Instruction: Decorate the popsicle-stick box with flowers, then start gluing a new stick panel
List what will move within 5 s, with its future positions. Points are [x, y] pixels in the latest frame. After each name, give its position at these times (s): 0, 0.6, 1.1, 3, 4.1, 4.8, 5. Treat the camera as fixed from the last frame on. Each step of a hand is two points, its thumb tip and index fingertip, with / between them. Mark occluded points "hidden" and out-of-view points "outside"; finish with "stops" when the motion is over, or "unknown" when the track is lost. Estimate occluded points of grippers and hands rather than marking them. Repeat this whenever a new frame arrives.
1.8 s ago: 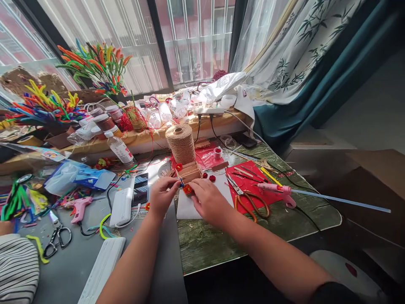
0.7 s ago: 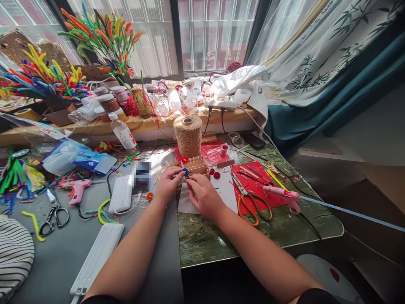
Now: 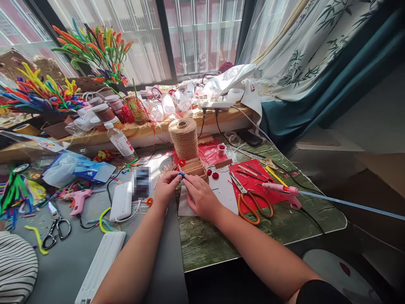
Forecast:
popsicle-stick box: [194, 169] [194, 169] [194, 169] [191, 170] [201, 179] [210, 203] [208, 203]
blue pipe-cleaner flower: [182, 175] [182, 176] [182, 175] [172, 165] [184, 180] [187, 206] [186, 205]
right hand: [190, 195]/[181, 181] [195, 198]/[186, 187] [194, 200]/[185, 190] [211, 190]/[212, 173] [241, 266]/[233, 260] [221, 173]/[220, 174] [218, 175]/[219, 175]

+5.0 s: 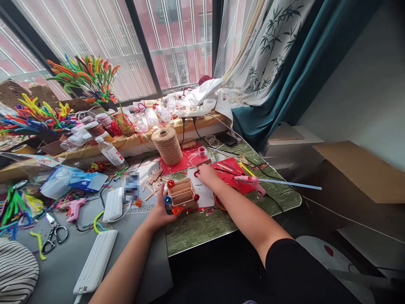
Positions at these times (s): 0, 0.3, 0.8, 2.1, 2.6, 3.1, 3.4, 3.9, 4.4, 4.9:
dark red pipe-cleaner rose: [196, 174] [194, 172] [188, 173] [185, 176] [187, 178] [184, 179] [191, 184] [208, 193] stops
pink glue gun with long glue stick: [250, 181] [250, 181] [250, 181] [250, 181] [255, 182] [255, 177] [266, 172] [243, 193] [239, 194] [239, 195]
left hand: [179, 213]/[163, 184] [170, 212]/[157, 183] [185, 177]/[187, 177] [184, 178]/[184, 178] [184, 179]/[186, 178] [181, 179]/[182, 178] [187, 185]/[189, 183] [201, 196]/[205, 197] [203, 199]/[207, 198] [203, 200]/[207, 198]
right hand: [197, 174]/[198, 173] [195, 172]/[196, 171] [187, 177]/[188, 176] [237, 207]/[235, 201] [255, 190]/[258, 182] [250, 181]/[249, 180] [257, 176]/[255, 176] [233, 200]/[228, 193] [228, 203]/[222, 191] [226, 203]/[220, 192]

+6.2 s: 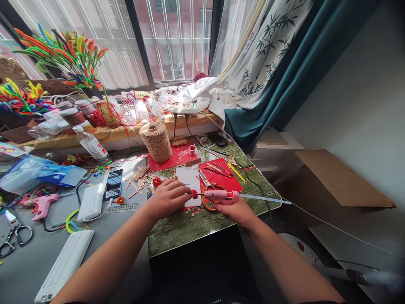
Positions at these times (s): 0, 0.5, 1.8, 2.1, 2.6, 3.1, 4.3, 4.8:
dark red pipe-cleaner rose: [194, 194] [191, 193] [171, 182] [173, 178] [173, 172] [173, 171] [173, 176] [173, 175]
pink glue gun with long glue stick: [225, 197] [227, 195] [240, 180] [239, 177] [240, 178] stops
left hand: [188, 199]/[192, 198] [185, 197]/[189, 196] [167, 182]/[169, 183] [171, 178]/[173, 178] [173, 173]/[170, 174] [172, 172]/[170, 173] [172, 176]/[170, 177] [172, 175]/[170, 176]
right hand: [212, 206]/[207, 193] [215, 202]/[210, 192] [234, 189]/[235, 184] [235, 184]/[236, 182] [235, 185]/[236, 182] [237, 187]/[236, 181] [187, 185]/[188, 178] [171, 177]/[173, 176]

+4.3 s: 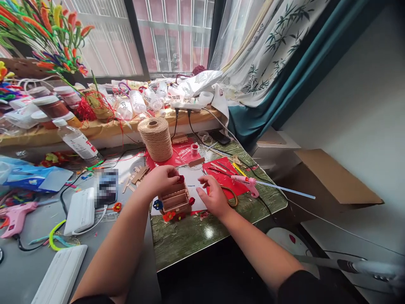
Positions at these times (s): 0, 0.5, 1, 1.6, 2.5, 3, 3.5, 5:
right hand: [199, 189]/[199, 181] [179, 180]/[179, 179] [180, 182]/[180, 179] [183, 210]/[188, 176] [179, 217]/[187, 178] [179, 215]/[191, 176] [180, 215]/[189, 177] [180, 218]/[186, 178]

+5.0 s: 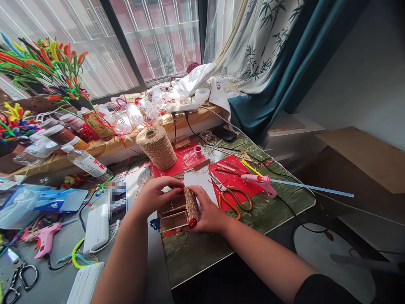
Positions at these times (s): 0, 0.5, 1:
popsicle-stick box: [178, 211] [178, 204] [183, 197]
blue pipe-cleaner flower: [155, 224] [157, 216] [163, 199]
dark red pipe-cleaner rose: hidden [183, 183] [188, 176]
left hand: [180, 190]/[182, 187] [166, 176]/[169, 173] [138, 180]/[134, 180]
right hand: [186, 233]/[187, 188] [187, 228]/[188, 185] [188, 216]/[192, 180]

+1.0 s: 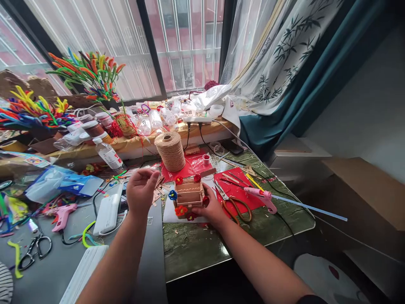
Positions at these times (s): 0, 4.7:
popsicle-stick box: [190, 197] [182, 205]
blue pipe-cleaner flower: [173, 195] [168, 206]
dark red pipe-cleaner rose: [197, 178] [186, 186]
left hand: [157, 174]/[153, 174] [178, 230]/[168, 192]
right hand: [194, 213]/[199, 183] [223, 241]/[221, 244]

